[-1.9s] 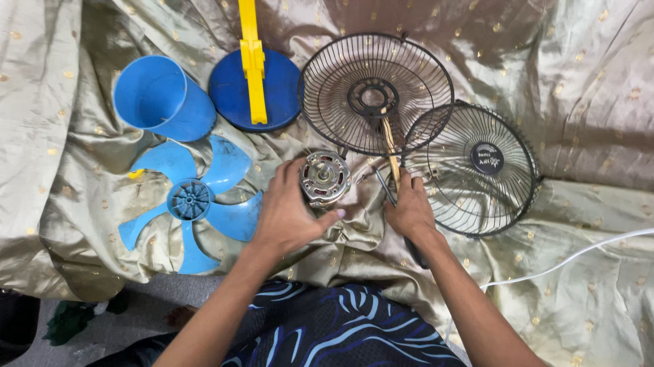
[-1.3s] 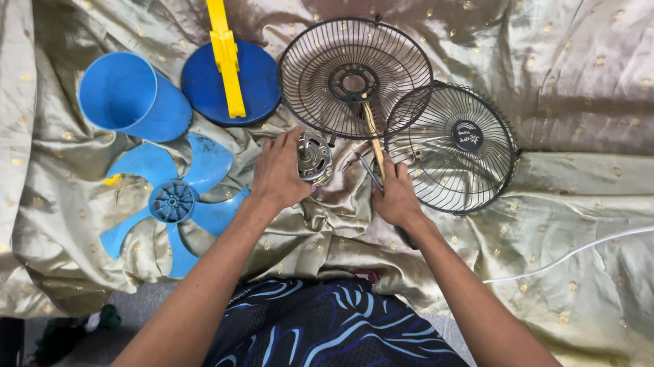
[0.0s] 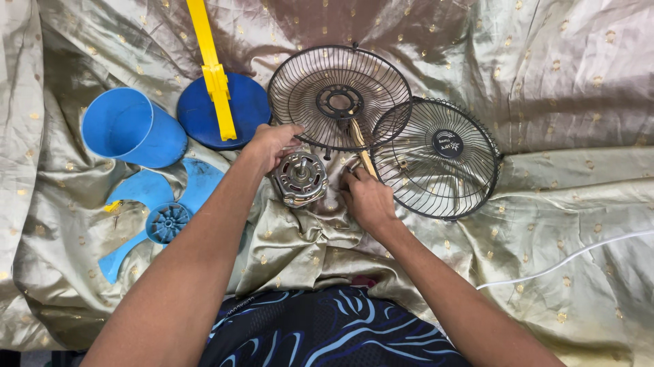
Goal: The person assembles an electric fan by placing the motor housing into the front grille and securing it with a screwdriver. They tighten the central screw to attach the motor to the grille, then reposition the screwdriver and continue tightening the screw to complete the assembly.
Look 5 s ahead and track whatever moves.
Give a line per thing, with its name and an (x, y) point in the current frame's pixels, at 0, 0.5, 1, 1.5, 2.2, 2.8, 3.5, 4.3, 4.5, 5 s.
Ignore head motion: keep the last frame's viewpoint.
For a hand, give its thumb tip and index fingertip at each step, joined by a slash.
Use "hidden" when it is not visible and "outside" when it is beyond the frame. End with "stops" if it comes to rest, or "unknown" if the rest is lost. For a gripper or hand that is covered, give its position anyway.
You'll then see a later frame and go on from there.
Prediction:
black wire fan grille with open ring hub: (339, 100) (325, 98) (317, 103) (317, 94) (307, 87) (310, 97) (298, 129) (281, 157) (280, 169) (284, 185)
left hand: (303, 128)/(297, 137) (282, 127)/(266, 125) (270, 142)/(267, 131) (253, 142)/(256, 128) (258, 137)/(254, 127) (264, 131)/(269, 131) (271, 206)/(266, 170) (256, 229)/(260, 198) (255, 242)/(261, 212) (266, 255)/(268, 233)
right hand: (341, 195)/(346, 186) (363, 182)/(364, 178) (415, 158)/(415, 159) (415, 122)/(418, 122) (394, 108)/(394, 108) (393, 100)/(395, 101) (395, 123)/(391, 124) (380, 136)/(378, 135) (376, 141)/(375, 139) (365, 160)/(364, 157)

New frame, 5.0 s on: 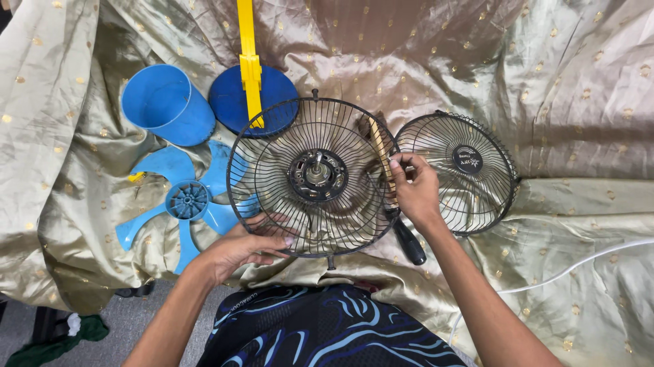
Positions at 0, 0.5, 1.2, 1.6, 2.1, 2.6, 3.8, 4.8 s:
left hand: (289, 241)/(290, 223) (314, 187)/(285, 136) (321, 193)/(296, 153) (312, 186)/(285, 158) (321, 201)/(293, 154) (320, 200)/(298, 153) (321, 199)/(302, 156) (319, 187)/(306, 155)
right hand: (391, 164)/(390, 162) (391, 159)/(392, 158) (357, 155)/(357, 146) (337, 158)/(337, 147) (313, 157)/(312, 148) (313, 154)/(307, 148) (308, 157)/(305, 145) (401, 180)/(397, 180)

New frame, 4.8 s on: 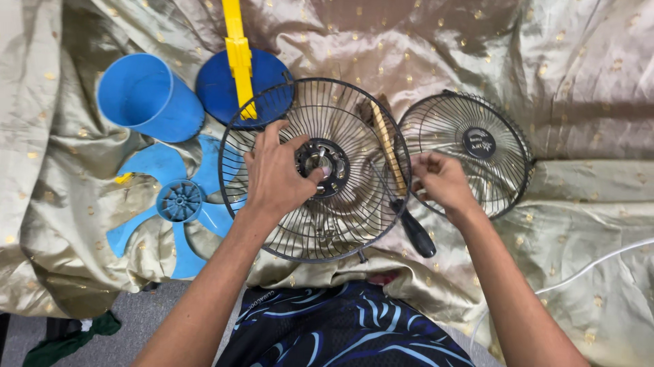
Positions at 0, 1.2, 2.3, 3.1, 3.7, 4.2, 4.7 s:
black-handled screwdriver: (403, 214) (466, 133) (342, 89) (332, 90) (326, 91) (320, 88) (317, 92)
left hand: (321, 176)/(305, 142) (316, 148)/(310, 140) stops
right hand: (409, 164)/(405, 164) (481, 132)/(494, 105) (355, 75)/(371, 15) (340, 75)/(344, 18) (332, 74)/(314, 5) (315, 65)/(302, 1) (297, 68)/(292, 6)

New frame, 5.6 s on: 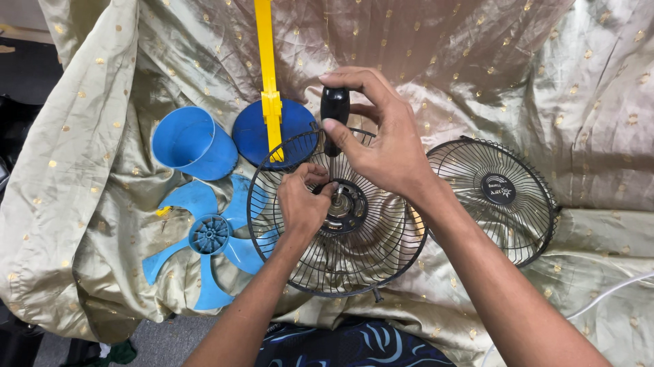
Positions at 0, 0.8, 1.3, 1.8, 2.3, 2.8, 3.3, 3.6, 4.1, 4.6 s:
right hand: (323, 126)/(326, 87) (316, 127)/(346, 96) (314, 124)/(346, 96) (311, 132)/(340, 101) (311, 125)/(341, 93) (296, 128)/(328, 98) (312, 136)/(323, 101) (315, 124)/(339, 101) (314, 135)/(344, 105) (325, 133)/(354, 108)

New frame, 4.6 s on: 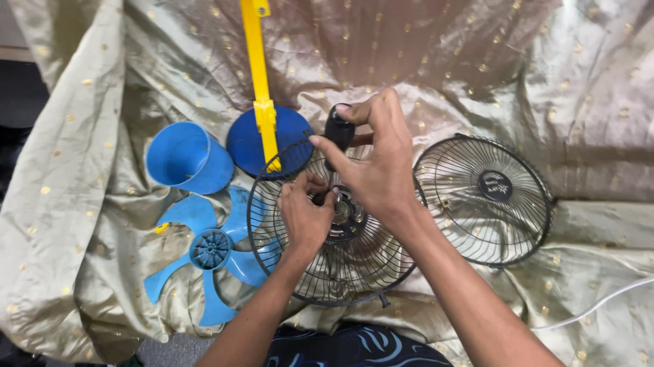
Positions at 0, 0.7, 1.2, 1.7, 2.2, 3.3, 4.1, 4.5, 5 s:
black-handled screwdriver: (336, 146) (328, 146) (334, 141) (339, 139) (337, 140) (326, 146) (327, 146) (319, 145) (323, 142)
right hand: (318, 141)/(346, 115) (306, 142)/(328, 108) (310, 139)/(329, 103) (318, 136)/(336, 96) (312, 142)/(331, 97) (302, 147)/(305, 97) (302, 146)/(309, 101) (307, 153)/(300, 106) (302, 146)/(302, 98)

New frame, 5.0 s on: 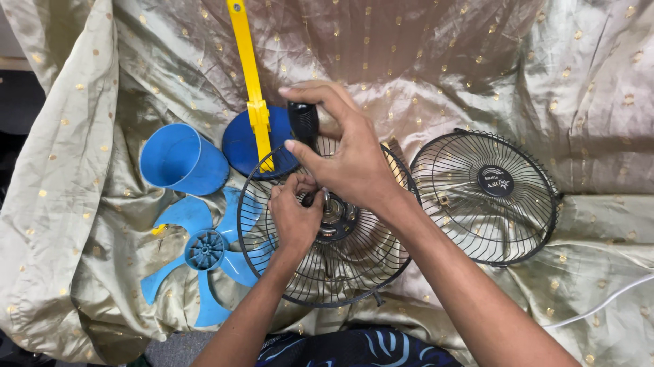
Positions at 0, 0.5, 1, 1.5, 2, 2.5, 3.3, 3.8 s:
black-handled screwdriver: (308, 142) (301, 145) (309, 145) (316, 142) (321, 137) (310, 144) stops
right hand: (288, 146)/(285, 97) (282, 145)/(278, 103) (281, 137)/(288, 97) (289, 126)/(310, 92) (294, 127)/(320, 86) (283, 137)/(294, 98) (281, 141)/(288, 100) (291, 137)/(293, 94)

